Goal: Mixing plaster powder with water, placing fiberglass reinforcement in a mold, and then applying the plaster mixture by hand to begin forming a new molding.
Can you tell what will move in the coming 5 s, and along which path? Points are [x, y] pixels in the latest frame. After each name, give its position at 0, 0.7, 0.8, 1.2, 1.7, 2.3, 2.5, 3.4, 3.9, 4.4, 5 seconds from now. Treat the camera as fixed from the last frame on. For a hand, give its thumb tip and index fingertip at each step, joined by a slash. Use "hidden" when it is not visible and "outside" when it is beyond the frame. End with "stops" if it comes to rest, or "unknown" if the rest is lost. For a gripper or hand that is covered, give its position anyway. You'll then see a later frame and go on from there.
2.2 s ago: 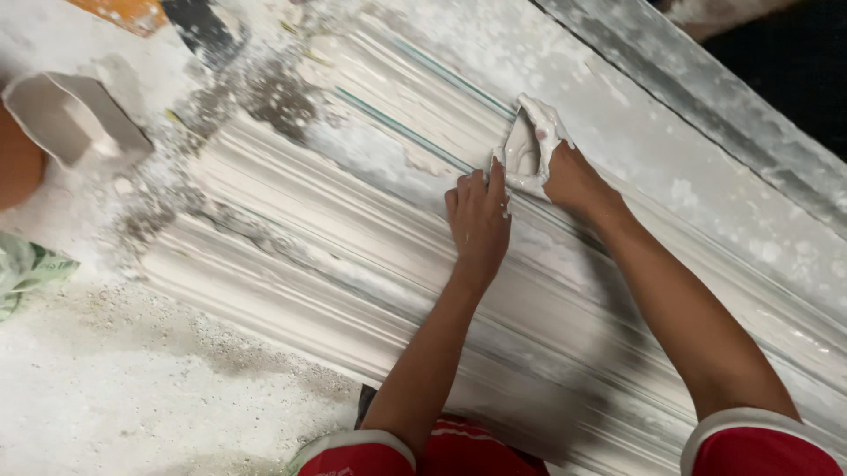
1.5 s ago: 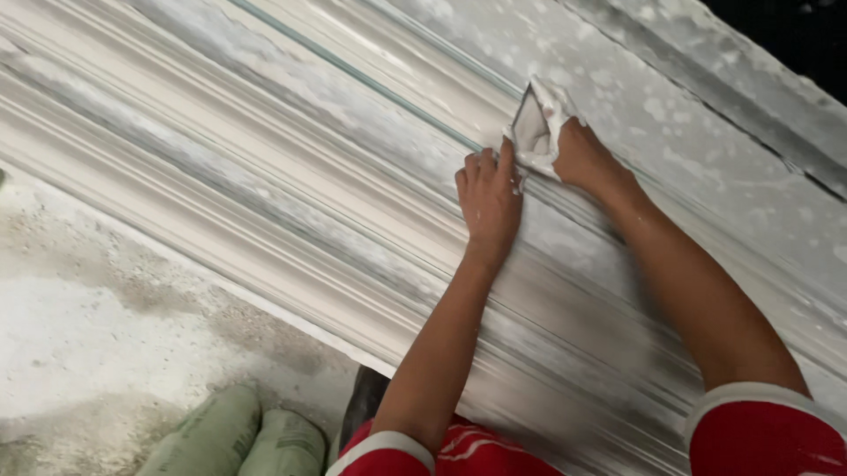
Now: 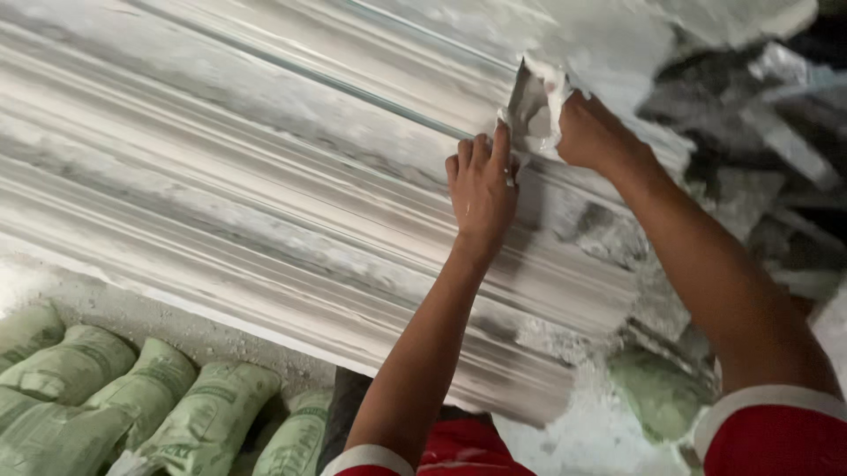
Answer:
plaster-coated blue profile scraper: [512, 95] [650, 169] [659, 174] [697, 223] [534, 143] outside outside outside outside outside outside
left hand: [518, 176]/[505, 137] [644, 229]/[658, 200] [658, 234]/[673, 209] [701, 277]/[728, 251] [517, 212]/[506, 169] outside outside outside outside outside outside
right hand: [558, 142]/[556, 105] [621, 226]/[643, 204] [629, 228]/[647, 211] [700, 245]/[696, 233] [682, 166]/[706, 171] outside outside outside outside outside outside

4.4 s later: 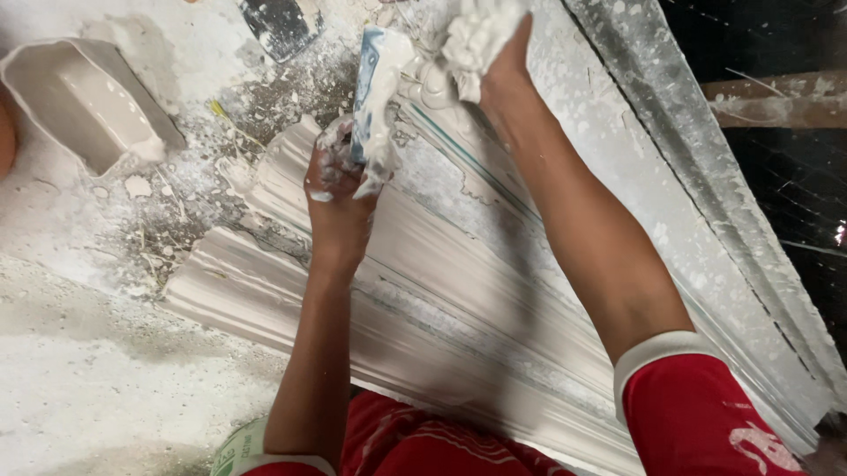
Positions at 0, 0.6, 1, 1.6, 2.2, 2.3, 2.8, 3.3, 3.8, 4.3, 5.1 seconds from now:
plaster-coated blue profile scraper: [375, 95] [433, 53] [434, 68] [432, 65] [446, 76] [458, 88] [531, 159] [623, 252] [716, 338] [767, 378] [816, 431]
left hand: [392, 172]/[359, 129] [412, 140]/[402, 85] [417, 141]/[412, 104] [416, 136]/[405, 95] [433, 141]/[427, 100] [443, 149]/[445, 107] [514, 215]/[524, 188] [607, 293]/[622, 279] [688, 364]/[704, 352] [742, 404]/[760, 396] [800, 455]/[814, 447]
right hand: [524, 7]/[465, 13] [481, 21]/outside [437, 103]/[442, 22] [470, 108]/[472, 86] [448, 119]/[472, 55] [478, 134]/[497, 96] [550, 200]/[565, 184] [638, 270]/[637, 257] [709, 360]/[727, 325] [770, 394]/[769, 369] [815, 440]/[814, 425]

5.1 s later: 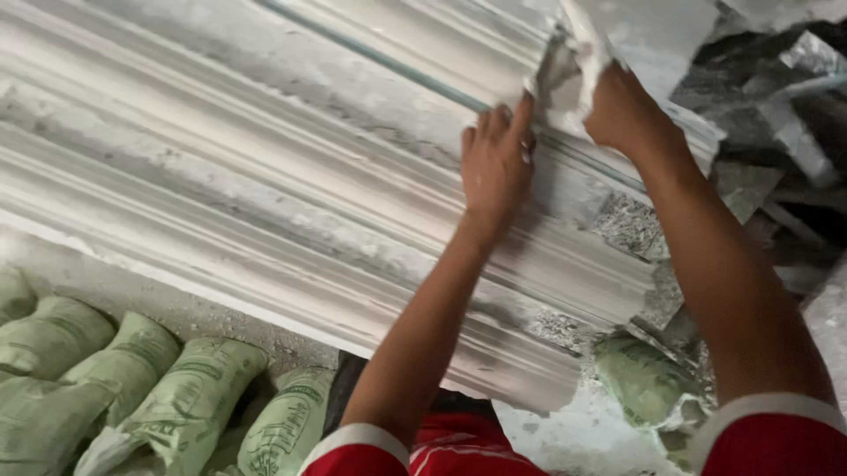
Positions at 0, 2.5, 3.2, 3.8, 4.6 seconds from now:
plaster-coated blue profile scraper: [544, 59] outside outside outside outside
left hand: [526, 145]/[529, 99] outside outside outside outside
right hand: [591, 110]/[574, 63] outside outside outside outside

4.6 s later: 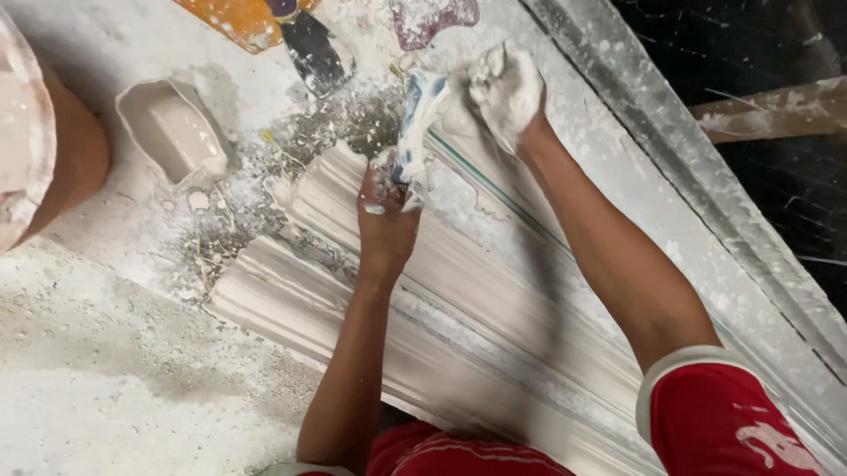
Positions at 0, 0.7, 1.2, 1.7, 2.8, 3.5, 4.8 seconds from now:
plaster-coated blue profile scraper: [416, 126] [432, 102] [445, 88] [450, 90] [481, 121] [588, 221] [797, 393]
left hand: [424, 198]/[397, 156] [437, 165]/[419, 131] [429, 162]/[422, 114] [432, 158]/[433, 121] [469, 172]/[470, 139] [573, 269]/[586, 250] [793, 433]/[812, 424]
right hand: [498, 59]/[495, 81] [480, 132]/[460, 106] [480, 96]/[474, 69] [458, 103]/[462, 45] [516, 160]/[516, 142] [601, 262]/[612, 228] [798, 403]/[798, 389]

